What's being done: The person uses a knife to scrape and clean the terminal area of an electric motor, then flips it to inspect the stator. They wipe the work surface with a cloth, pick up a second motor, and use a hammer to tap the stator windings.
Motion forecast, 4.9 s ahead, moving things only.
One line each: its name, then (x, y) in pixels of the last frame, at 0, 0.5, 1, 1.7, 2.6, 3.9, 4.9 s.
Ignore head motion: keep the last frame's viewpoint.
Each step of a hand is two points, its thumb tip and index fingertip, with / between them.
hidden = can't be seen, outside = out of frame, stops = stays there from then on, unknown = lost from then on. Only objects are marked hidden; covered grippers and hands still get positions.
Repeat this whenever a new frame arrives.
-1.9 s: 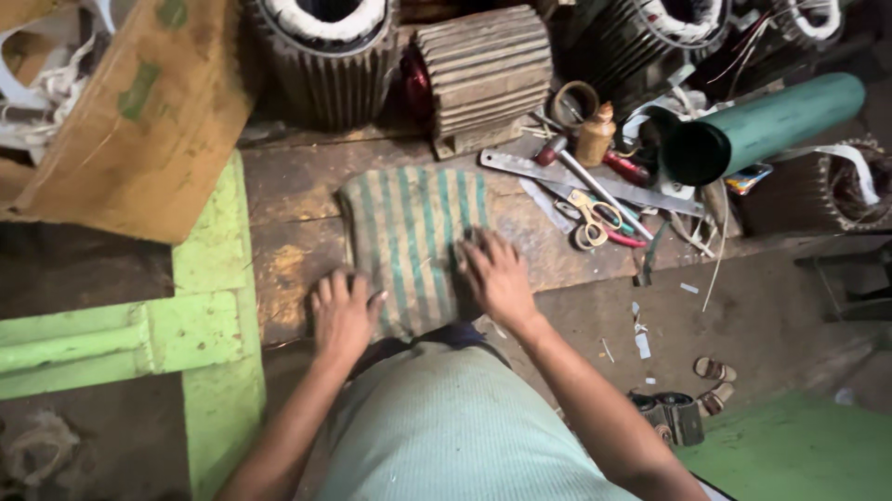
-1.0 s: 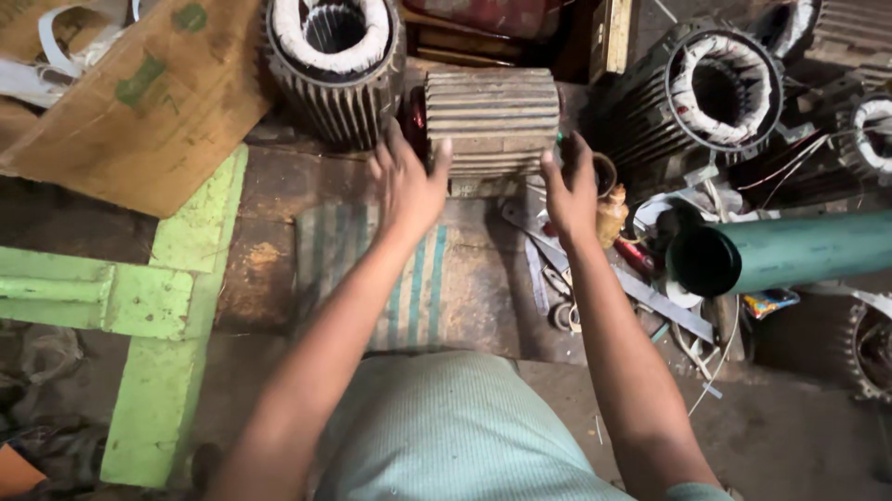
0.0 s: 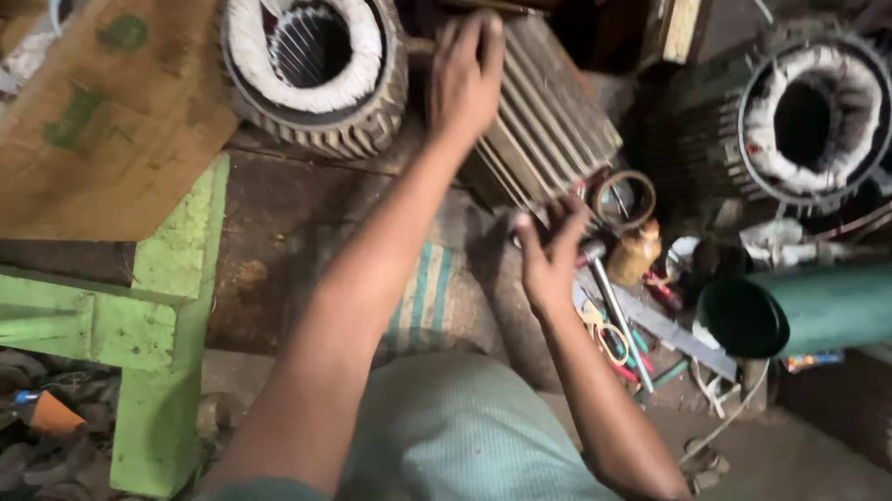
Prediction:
green striped cloth: (411, 295) (411, 295) (424, 304) (324, 282) stops
finned motor stator with red copper windings: (532, 114) (518, 126) (506, 135) (432, 277) (399, 320) (416, 319) (378, 314)
right hand: (519, 217)/(558, 188) (433, 266)/(448, 225) (438, 311)/(442, 266) (555, 303)/(562, 281) (666, 162)/(800, 48) (426, 387)/(420, 358) (664, 290)/(684, 270)

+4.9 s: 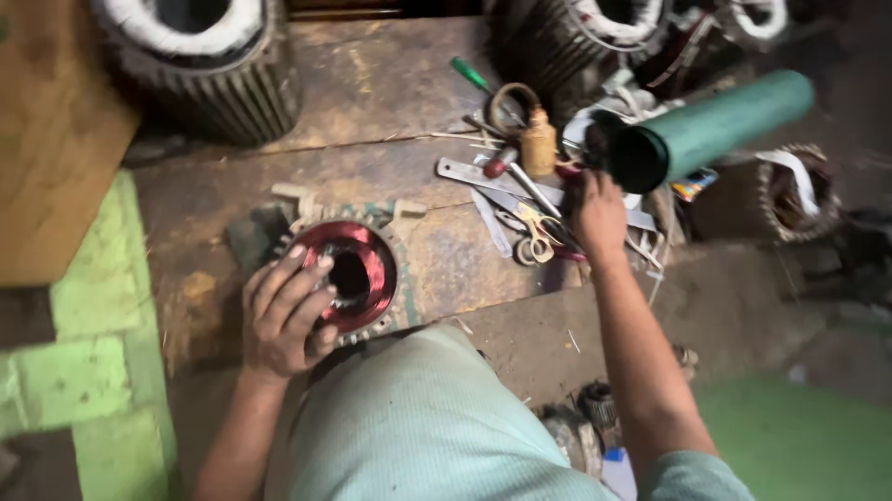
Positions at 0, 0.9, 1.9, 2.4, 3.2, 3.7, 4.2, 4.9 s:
finned motor stator with red copper windings: (339, 276) (354, 253) (375, 262) (376, 263) (360, 266) (371, 268) (376, 267) (347, 259)
large red-handled screwdriver: (571, 170) (633, 161) (418, 237) (541, 229) (426, 254) (445, 234) (529, 209) (329, 220)
left hand: (336, 322)/(332, 289) (336, 243)/(312, 202) (399, 310)/(360, 269) (400, 310)/(355, 274) (368, 305)/(347, 262) (378, 314)/(360, 262) (380, 327)/(358, 286) (379, 309)/(348, 279)
right hand: (577, 188)/(585, 165) (643, 174)/(664, 154) (544, 235)/(480, 195) (643, 221)/(572, 189) (482, 254)/(454, 232) (511, 205)/(480, 188) (615, 179)/(557, 181) (300, 200)/(332, 215)

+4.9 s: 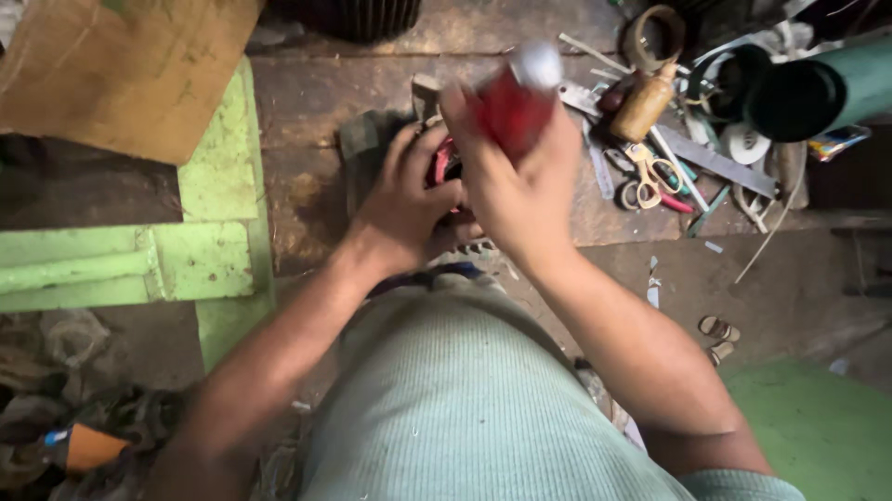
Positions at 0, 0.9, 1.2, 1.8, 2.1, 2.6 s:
finned motor stator with red copper windings: (453, 178) (479, 182) (485, 180) (489, 174) stops
large red-handled screwdriver: (509, 118) (571, 194) (575, 189) (613, 150) (462, 387) (683, 264)
left hand: (482, 233)/(455, 198) (458, 157)/(475, 122) (459, 147)/(481, 119) (460, 138)/(469, 114) stops
right hand: (456, 98)/(483, 120) (530, 140)/(535, 141) (530, 167)/(536, 178) (594, 126)/(577, 148) (405, 424)/(437, 358) (682, 253)/(667, 239)

